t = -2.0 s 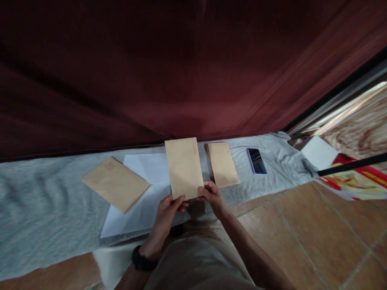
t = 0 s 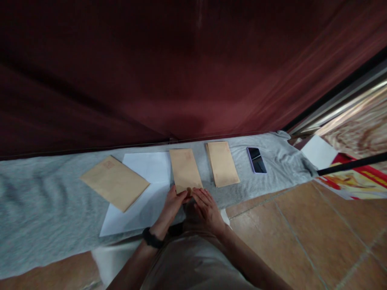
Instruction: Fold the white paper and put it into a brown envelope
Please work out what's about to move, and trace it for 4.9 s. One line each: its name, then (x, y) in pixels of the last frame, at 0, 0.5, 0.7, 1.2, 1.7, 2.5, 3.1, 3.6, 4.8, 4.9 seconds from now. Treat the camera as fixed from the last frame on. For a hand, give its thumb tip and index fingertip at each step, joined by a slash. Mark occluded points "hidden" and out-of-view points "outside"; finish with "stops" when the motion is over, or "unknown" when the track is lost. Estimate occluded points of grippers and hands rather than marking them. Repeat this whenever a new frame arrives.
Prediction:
left hand: (192, 190)/(188, 185) (183, 194)/(176, 185) (184, 198)/(185, 191) (199, 212)/(193, 191) (197, 214)/(188, 194) (190, 213)/(184, 196) (181, 194)/(171, 184) (189, 183)/(184, 175) (189, 196)/(181, 192) (186, 198)/(179, 194)
right hand: (196, 207)/(191, 193) (194, 207)/(188, 195) (194, 207)/(189, 195) (194, 210)/(190, 194) (201, 204)/(197, 192) (200, 204)/(199, 191) (188, 206)/(186, 194) (198, 189)/(195, 179) (192, 201)/(191, 188) (192, 202)/(191, 188)

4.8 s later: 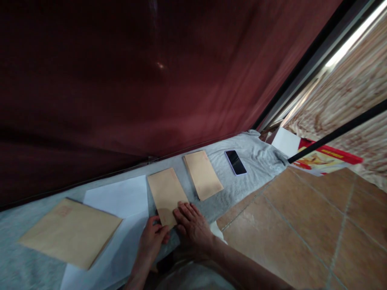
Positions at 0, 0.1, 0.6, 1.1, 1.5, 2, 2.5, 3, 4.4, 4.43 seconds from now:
brown envelope: (168, 196) (168, 196) (169, 196) (169, 196) (169, 196) (169, 196) (169, 196) (167, 195) (158, 202) (158, 202)
left hand: (171, 222)/(163, 219) (169, 225)/(161, 222) (181, 192)/(180, 181) (175, 183)/(175, 171) (179, 199)/(184, 187) (183, 232)/(182, 209) (182, 249)/(180, 223) (181, 249)/(178, 224) (171, 219)/(172, 218) (170, 220)/(172, 219)
right hand: (177, 226)/(173, 212) (177, 227)/(174, 212) (176, 230)/(174, 212) (177, 230)/(173, 213) (177, 230)/(174, 213) (184, 234)/(177, 219) (192, 230)/(184, 216) (191, 212)/(189, 202) (175, 221)/(176, 227) (175, 220)/(178, 227)

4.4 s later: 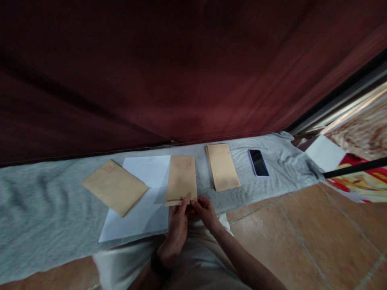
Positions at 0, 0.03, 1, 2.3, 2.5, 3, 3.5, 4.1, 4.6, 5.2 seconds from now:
brown envelope: (182, 180) (182, 180) (188, 178) (189, 179) (189, 179) (189, 179) (189, 179) (189, 179) (189, 178) (194, 173)
left hand: (190, 198)/(190, 198) (189, 198)/(189, 198) (179, 207)/(179, 202) (198, 173)/(199, 162) (197, 183)/(201, 172) (194, 220)/(197, 199) (186, 226)/(189, 204) (182, 207)/(180, 196) (187, 201)/(185, 193) (198, 199)/(195, 197)
right hand: (192, 200)/(191, 206) (192, 200)/(192, 206) (191, 219)/(188, 203) (196, 217)/(194, 200) (196, 217)/(194, 201) (197, 217)/(194, 200) (199, 217)/(196, 201) (191, 220)/(187, 205) (192, 213)/(189, 198) (203, 193)/(200, 194)

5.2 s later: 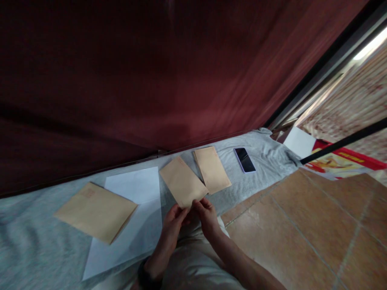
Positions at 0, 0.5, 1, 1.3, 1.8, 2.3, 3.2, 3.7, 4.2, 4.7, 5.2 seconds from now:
brown envelope: (183, 182) (183, 187) (181, 186) (182, 186) (182, 186) (182, 186) (181, 184) (180, 182) (182, 183) (206, 167) (213, 167)
left hand: (190, 208)/(188, 205) (181, 212)/(175, 208) (181, 212)/(174, 210) (184, 202)/(185, 193) (188, 177)/(189, 166) (192, 191)/(196, 178) (187, 227)/(187, 207) (186, 227)/(186, 207) (177, 209)/(169, 198) (204, 188)/(197, 179) (208, 186)/(202, 177)
right hand: (195, 201)/(193, 202) (198, 206)/(192, 217) (188, 224)/(184, 207) (187, 224)/(184, 207) (187, 224)/(184, 206) (187, 224)/(184, 206) (201, 208)/(197, 196) (199, 203)/(198, 201) (200, 198)/(203, 197) (224, 182)/(223, 181) (229, 180)/(227, 178)

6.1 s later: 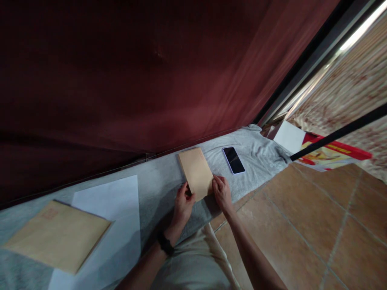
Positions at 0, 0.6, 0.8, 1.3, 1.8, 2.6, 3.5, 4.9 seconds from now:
left hand: (195, 193)/(190, 183) (189, 175)/(186, 173) (192, 172)/(191, 169) (195, 174)/(189, 165) (193, 178)/(187, 168) (190, 156)/(188, 150) (200, 173)/(200, 163) (190, 208)/(189, 193)
right hand: (215, 181)/(211, 175) (212, 163)/(208, 164) (207, 162)/(203, 163) (205, 163)/(203, 161) (202, 182)/(203, 169) (200, 184)/(201, 170) (200, 183)/(201, 171) (196, 198)/(201, 181)

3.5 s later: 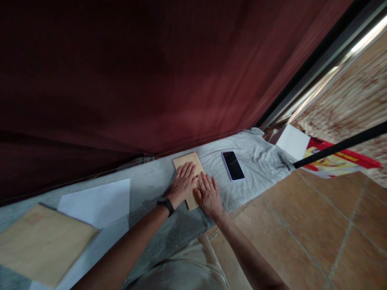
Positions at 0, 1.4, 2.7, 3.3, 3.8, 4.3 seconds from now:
brown envelope: (44, 244) (44, 244) (48, 248) (15, 267) (12, 270) (12, 270)
white paper sheet: (96, 239) (96, 239) (96, 250) (137, 215) (131, 219) (131, 219)
left hand: (196, 179)/(198, 167) (184, 217)/(184, 200) (30, 268)/(6, 275) outside (135, 211)/(134, 194) (131, 209)/(127, 193)
right hand: (197, 190)/(198, 177) (192, 206)/(197, 188) (115, 232)/(120, 237) (162, 202)/(163, 202) (139, 211)/(140, 197) (147, 211)/(149, 194)

